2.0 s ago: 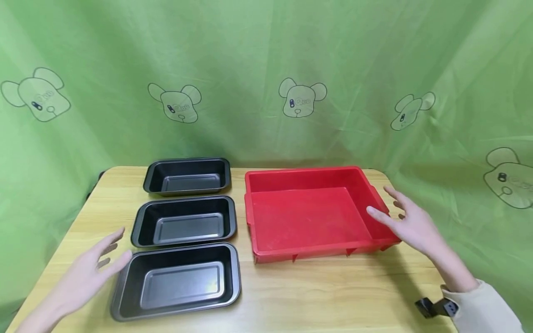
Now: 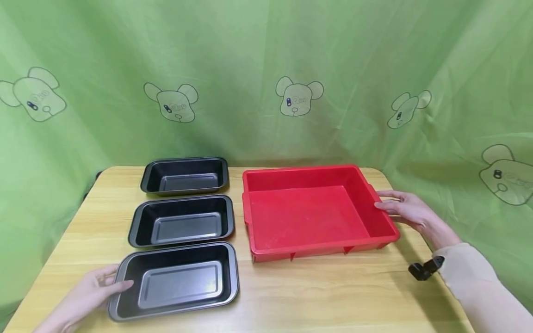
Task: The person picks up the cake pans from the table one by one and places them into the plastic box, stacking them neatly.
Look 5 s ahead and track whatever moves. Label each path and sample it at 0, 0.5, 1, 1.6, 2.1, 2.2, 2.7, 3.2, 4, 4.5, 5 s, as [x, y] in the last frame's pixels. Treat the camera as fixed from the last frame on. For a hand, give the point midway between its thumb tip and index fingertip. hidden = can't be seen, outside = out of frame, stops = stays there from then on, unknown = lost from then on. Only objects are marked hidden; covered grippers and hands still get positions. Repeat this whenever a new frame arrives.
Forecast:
dark metal loaf pan: [177, 280] [181, 285] [187, 280] [199, 263] [216, 245] [221, 241] [247, 224] [268, 212] [292, 197] [302, 194] [312, 195]
left hand: [147, 273] [152, 275] [154, 266] [166, 247] [186, 235] [190, 231] [216, 215] [237, 203] [263, 190] [276, 187] [288, 190]

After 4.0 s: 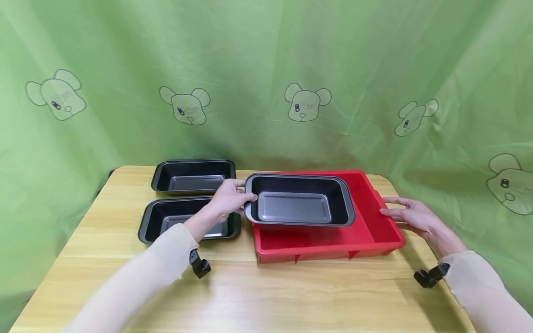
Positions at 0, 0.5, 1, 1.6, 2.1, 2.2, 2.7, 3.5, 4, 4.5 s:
dark metal loaf pan: [298, 200] [309, 197] [318, 199] [329, 210] [332, 214] [332, 215] [331, 217] stops
left hand: [270, 192] [282, 190] [294, 193] [304, 202] [306, 206] [307, 207] [304, 207] [298, 201] [274, 190] [241, 184]

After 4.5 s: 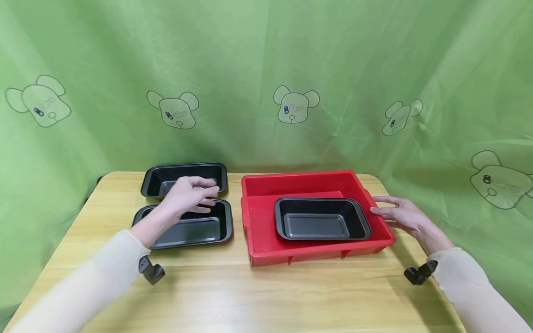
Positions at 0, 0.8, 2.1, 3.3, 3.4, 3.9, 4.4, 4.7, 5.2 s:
dark metal loaf pan: [183, 225] [183, 225] [183, 225] [182, 225] [182, 225] [182, 226] [178, 229] [175, 229] [173, 219]
left hand: [232, 187] [173, 192] [151, 218] [160, 218] [160, 218] [161, 222] [153, 225] [148, 224] [144, 214]

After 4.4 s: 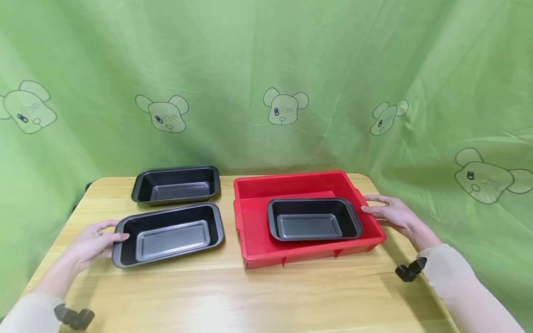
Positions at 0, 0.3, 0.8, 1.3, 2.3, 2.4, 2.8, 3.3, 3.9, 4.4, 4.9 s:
dark metal loaf pan: [170, 234] [166, 234] [164, 224] [179, 212] [228, 202] [234, 201] [253, 200] [272, 200] [289, 202] [296, 206] [303, 209]
left hand: [144, 231] [139, 230] [134, 220] [150, 207] [199, 193] [204, 191] [222, 189] [242, 189] [260, 189] [269, 192] [276, 193]

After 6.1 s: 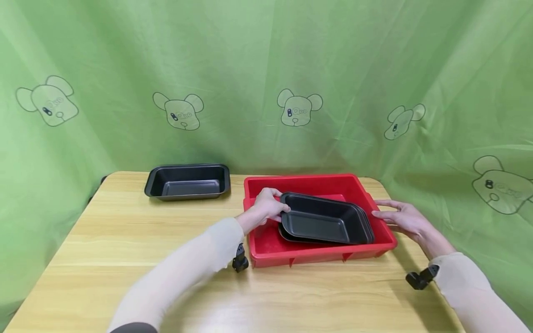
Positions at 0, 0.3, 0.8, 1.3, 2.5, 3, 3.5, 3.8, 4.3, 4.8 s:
left hand: [301, 203] [300, 207] [298, 212] [294, 203] [232, 168] [202, 164] [178, 165] [167, 167] [155, 173] [163, 180]

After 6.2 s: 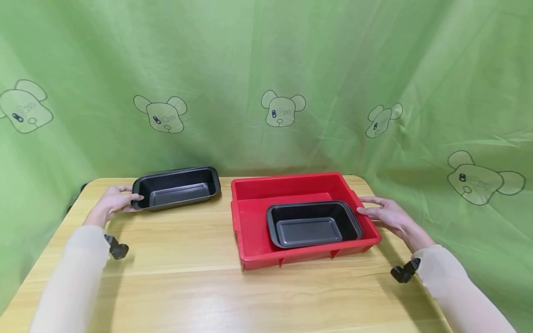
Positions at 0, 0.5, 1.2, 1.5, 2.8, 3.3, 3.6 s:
dark metal loaf pan: [177, 188] [178, 189] [176, 193] [174, 193] [187, 187] [206, 183] [221, 185]
left hand: [155, 193] [156, 195] [150, 199] [147, 200] [154, 192] [174, 187] [190, 187]

